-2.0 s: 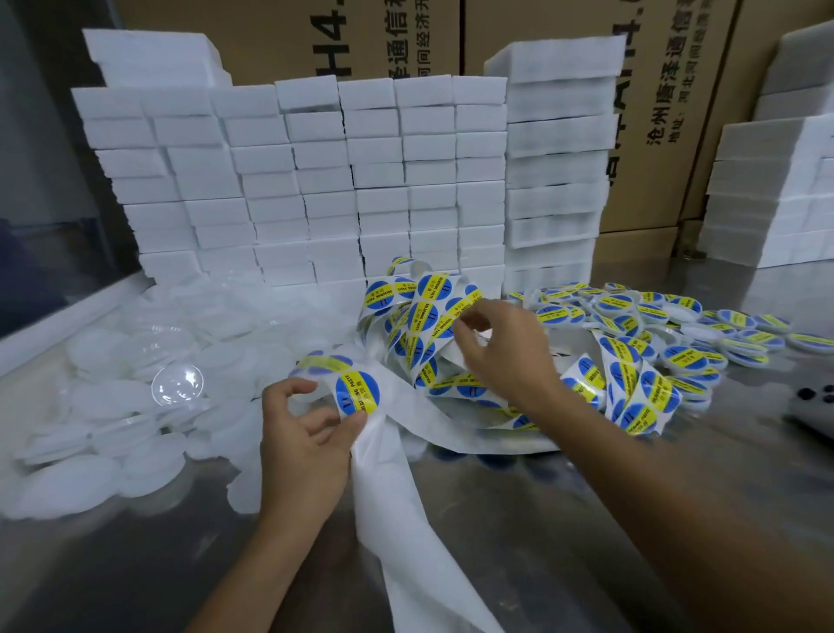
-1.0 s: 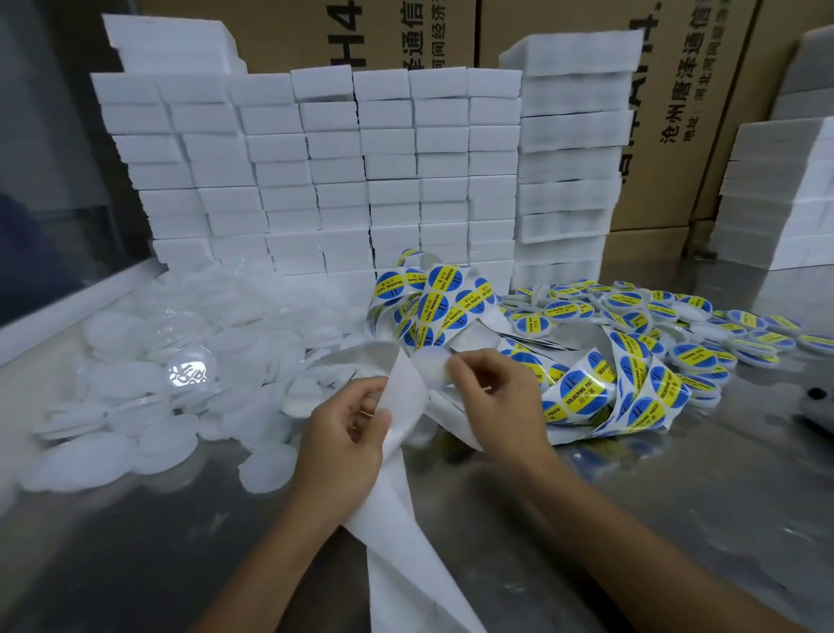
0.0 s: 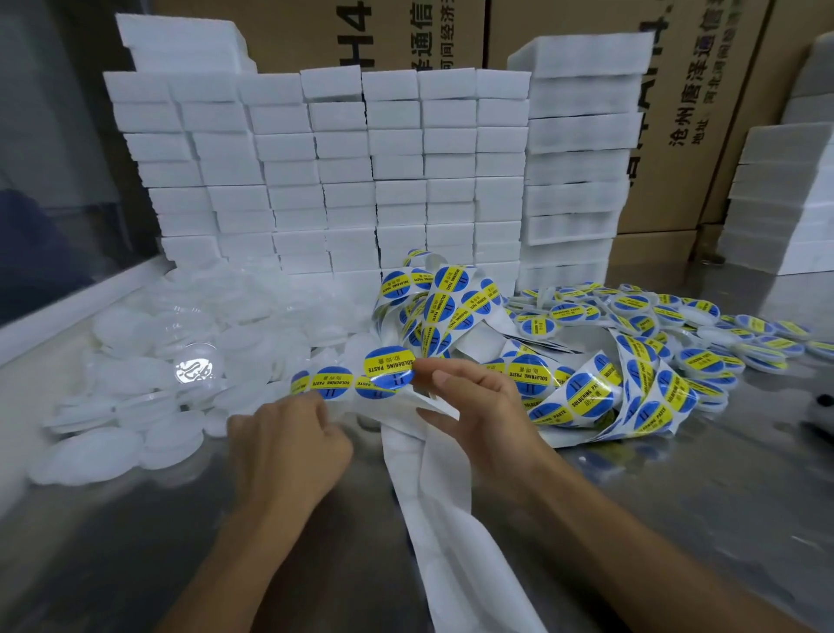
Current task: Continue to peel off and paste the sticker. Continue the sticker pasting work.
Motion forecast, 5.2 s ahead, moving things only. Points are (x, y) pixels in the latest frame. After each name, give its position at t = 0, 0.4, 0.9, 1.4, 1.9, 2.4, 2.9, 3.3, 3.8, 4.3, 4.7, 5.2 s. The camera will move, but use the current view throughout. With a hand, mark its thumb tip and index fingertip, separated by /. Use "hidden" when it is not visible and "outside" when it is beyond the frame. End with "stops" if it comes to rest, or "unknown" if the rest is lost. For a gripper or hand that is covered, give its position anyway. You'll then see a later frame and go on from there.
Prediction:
long sticker strip with white backing: (410, 424) (421, 450) stops
round blue and yellow sticker: (388, 367) (412, 347) (411, 348) (425, 335) (456, 359) (440, 351) (400, 378) (400, 378) (407, 378) (419, 381) (429, 389) (419, 397)
white round plastic lid: (312, 442) (347, 422) (393, 396) (423, 393) (384, 375) (385, 378) (395, 381) (398, 380) (405, 378) (420, 382) (432, 390) (422, 397)
left hand: (315, 423)/(321, 434) (316, 432)/(302, 418) (411, 402)/(397, 374) (412, 399)/(420, 367) (365, 384)/(376, 370) (367, 388)/(366, 377) (377, 387)/(375, 377) (379, 384)/(373, 378) (390, 389)/(378, 379) (402, 397)/(404, 361) (412, 400)/(427, 365) (398, 393)/(414, 375)
right hand: (426, 382)/(410, 366) (439, 364)/(430, 346) (412, 379)/(408, 365) (411, 378)/(419, 348) (473, 358)/(475, 348) (457, 351)/(457, 348) (423, 379)/(423, 365) (423, 379)/(423, 366) (421, 373)/(434, 356) (437, 363)/(444, 377) (434, 361)/(450, 383) (428, 371)/(435, 382)

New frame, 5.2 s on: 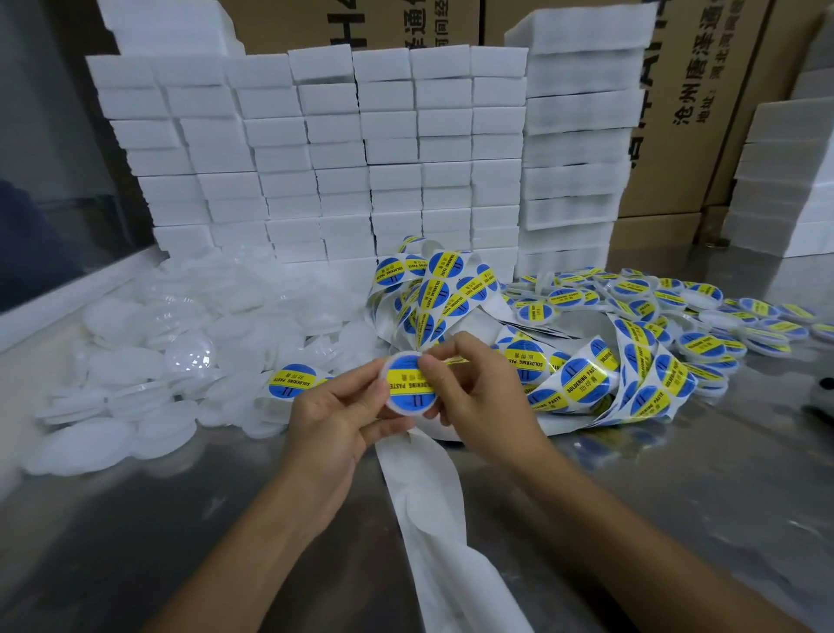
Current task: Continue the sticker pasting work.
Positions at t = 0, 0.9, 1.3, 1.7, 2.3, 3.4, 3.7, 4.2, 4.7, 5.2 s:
long sticker strip with white backing: (414, 450) (414, 450) (397, 410) (394, 406) (391, 408) (382, 436) (386, 425) (380, 427) (404, 447) (370, 451)
round blue and yellow sticker: (409, 384) (396, 376) (478, 316) hidden hidden hidden hidden hidden hidden hidden
white round plastic lid: (409, 384) (396, 376) (478, 316) hidden hidden hidden hidden hidden hidden hidden
round blue and yellow sticker: hidden hidden (336, 394) (342, 388) (349, 365) (376, 377) (423, 378) (435, 354) (411, 329) (427, 328)
left hand: (387, 380)/(403, 362) (375, 380)/(375, 356) (366, 374)/(350, 376) (366, 402)/(341, 373) (351, 386)/(356, 363) (375, 390)/(375, 415) (374, 393)/(376, 418) (362, 395)/(365, 387) (377, 413)/(400, 423) (252, 407)/(260, 387)
right hand: (419, 358)/(426, 369) (378, 409)/(397, 342) (460, 335)/(472, 311) (568, 277)/(571, 271) (505, 292)/(504, 295) (393, 384)/(388, 374) (410, 372)/(410, 373) (440, 343)/(439, 334) (434, 364)/(422, 339) (438, 356)/(435, 333)

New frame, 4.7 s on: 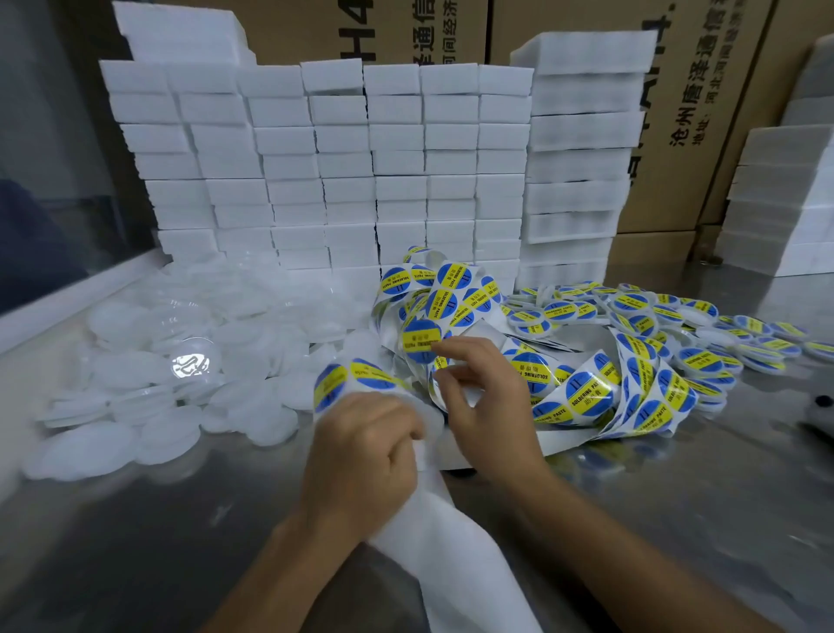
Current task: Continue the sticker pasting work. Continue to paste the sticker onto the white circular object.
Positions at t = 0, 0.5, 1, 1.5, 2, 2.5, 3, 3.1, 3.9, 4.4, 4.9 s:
long sticker strip with white backing: (420, 457) (390, 463) stops
round blue and yellow sticker: (421, 339) (436, 339) (434, 344) (430, 354) (430, 342) (398, 367) (398, 370) (399, 370) (411, 368) (424, 382) (422, 395)
white round plastic lid: (271, 426) (271, 426) (268, 416) (295, 379) (355, 357) (393, 370) (395, 372) (396, 372) (411, 369) (424, 383) (423, 396)
left hand: (388, 422)/(410, 432) (258, 414)/(266, 394) (283, 417)/(248, 412) (279, 377)/(277, 361) (336, 375)/(331, 364) (374, 383)/(368, 372) (376, 384)/(369, 372) (375, 385)/(368, 372) (393, 394)/(387, 369) (411, 412)/(414, 368) (409, 412)/(416, 372)
right hand: (442, 374)/(432, 349) (447, 367)/(445, 343) (449, 365)/(444, 348) (446, 361)/(446, 343) (451, 350)/(453, 349) (421, 368)/(422, 360) (419, 370)/(420, 361) (419, 370)/(420, 362) (401, 384)/(417, 347) (407, 377)/(432, 378) (425, 365)/(448, 386)

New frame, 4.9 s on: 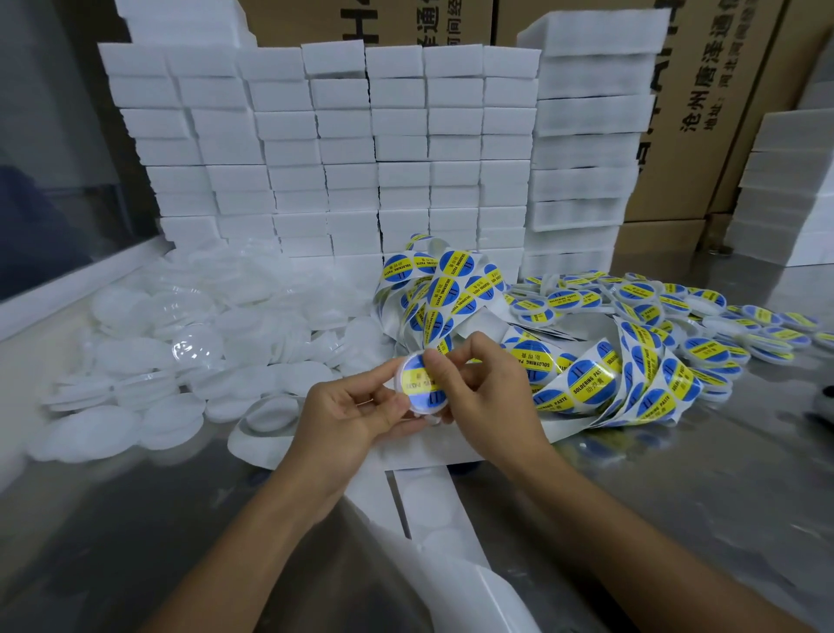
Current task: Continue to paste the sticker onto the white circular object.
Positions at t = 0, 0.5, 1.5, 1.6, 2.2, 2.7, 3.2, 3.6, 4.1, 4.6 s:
long sticker strip with white backing: (391, 454) (391, 454) (391, 454) (391, 454) (391, 454) (415, 443) (409, 419) (404, 417) (373, 443) (376, 443)
round blue and yellow sticker: (422, 381) (414, 388) (403, 389) (403, 382) (411, 374) (538, 289) (566, 293) hidden hidden hidden
white round plastic lid: (422, 381) (414, 388) (403, 389) (403, 382) (411, 374) (538, 289) (566, 293) hidden hidden hidden
left hand: (409, 398)/(416, 358) (399, 379)/(398, 367) (383, 367)/(389, 360) (379, 366)/(380, 359) (384, 372)/(384, 363) (419, 465)/(428, 401) (395, 426)/(403, 429) (378, 414)/(384, 418) (339, 382)/(348, 372) (334, 397)/(360, 375)
right hand: (425, 352)/(449, 373) (424, 359)/(438, 376) (398, 392)/(392, 343) (410, 379)/(406, 347) (394, 403)/(407, 340) (525, 292)/(538, 282) (579, 283)/(592, 303) (441, 334)/(438, 339) (358, 446)/(368, 425) (388, 430)/(371, 404)

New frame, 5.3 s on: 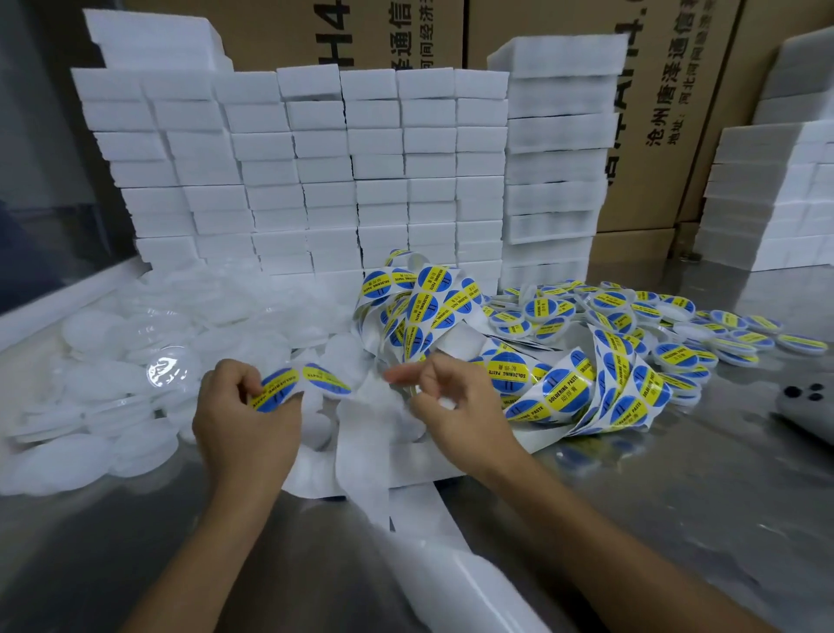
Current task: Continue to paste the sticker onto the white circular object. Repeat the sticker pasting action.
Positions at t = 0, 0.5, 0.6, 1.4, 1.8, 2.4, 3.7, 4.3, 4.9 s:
long sticker strip with white backing: (365, 437) (392, 451) (396, 425) (378, 441) (378, 452) (376, 449) (478, 480) (473, 492) (472, 492)
round blue and yellow sticker: (326, 380) (380, 412) (391, 388) (374, 378) (370, 389) (426, 360) (399, 386) (404, 368) (400, 366)
white round plastic lid: hidden hidden hidden (291, 435) (291, 435) hidden (295, 435) (362, 388) (375, 396)
left hand: (288, 393)/(256, 398) (317, 413)/(306, 398) (317, 386)/(296, 394) (370, 405)/(367, 428) (377, 410)/(360, 438) (268, 402)/(278, 412) (312, 435)/(290, 431) (374, 393)/(353, 381) (382, 412)/(358, 375)
right hand: (410, 396)/(428, 405) (365, 412)/(373, 399) (387, 381)/(387, 372) (380, 401)/(380, 396) (382, 400)/(387, 401) (443, 372)/(441, 379) (418, 385)/(414, 389) (414, 360)/(405, 380) (397, 384)/(397, 395)

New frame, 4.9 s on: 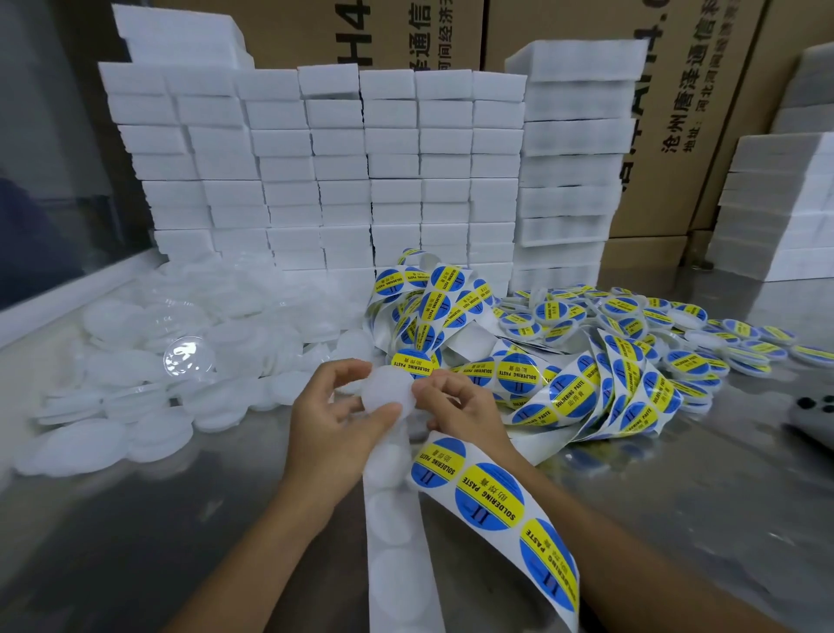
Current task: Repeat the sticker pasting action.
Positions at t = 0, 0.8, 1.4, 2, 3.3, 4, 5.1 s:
long sticker strip with white backing: (482, 489) (492, 494) (493, 496) (493, 496) (467, 512) (433, 497) (438, 457)
round blue and yellow sticker: (413, 363) (416, 363) (387, 397) (387, 400) (409, 419) (394, 419) (436, 345)
white round plastic lid: (388, 392) (372, 397) (385, 400) (385, 401) (409, 419) (394, 419) (436, 345)
left hand: (394, 407)/(372, 370) (357, 406)/(352, 395) (364, 408)/(358, 395) (368, 406)/(361, 396) (392, 421)/(399, 401) (379, 406)/(377, 399) (374, 415)/(415, 393)
right hand: (410, 381)/(409, 391) (426, 373)/(424, 378) (410, 397)/(408, 391) (410, 402)/(408, 397) (390, 391)/(419, 413) (394, 412)/(400, 394) (428, 368)/(450, 327)

